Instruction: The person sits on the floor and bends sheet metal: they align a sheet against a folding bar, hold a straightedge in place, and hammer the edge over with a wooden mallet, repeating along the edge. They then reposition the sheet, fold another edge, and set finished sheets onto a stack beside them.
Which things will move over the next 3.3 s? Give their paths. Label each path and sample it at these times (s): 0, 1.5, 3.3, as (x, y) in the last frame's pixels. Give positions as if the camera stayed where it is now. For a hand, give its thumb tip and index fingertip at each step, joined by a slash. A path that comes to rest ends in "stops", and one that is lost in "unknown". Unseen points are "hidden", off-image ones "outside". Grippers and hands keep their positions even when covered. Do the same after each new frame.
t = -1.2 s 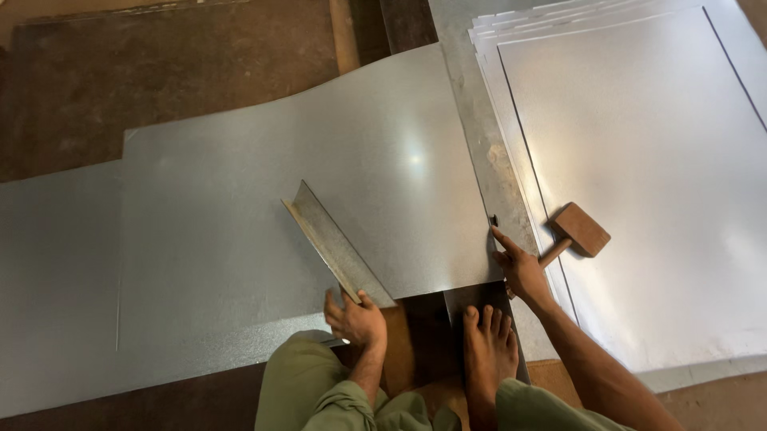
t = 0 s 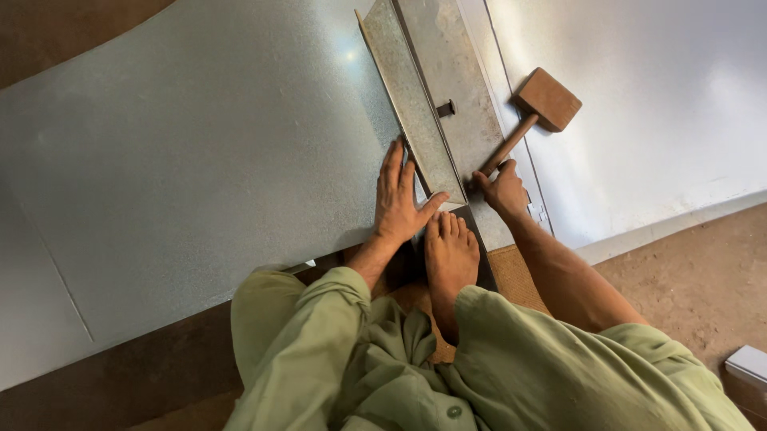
wooden mallet: (536, 113) (460, 41) (482, 162)
metal angle straightedge: (411, 102) (415, 110) (443, 181)
left hand: (441, 189)/(410, 157) (418, 135)/(426, 127) (426, 147)/(420, 156)
right hand: (471, 170)/(502, 167) (467, 120)/(478, 134) (498, 175)/(496, 195)

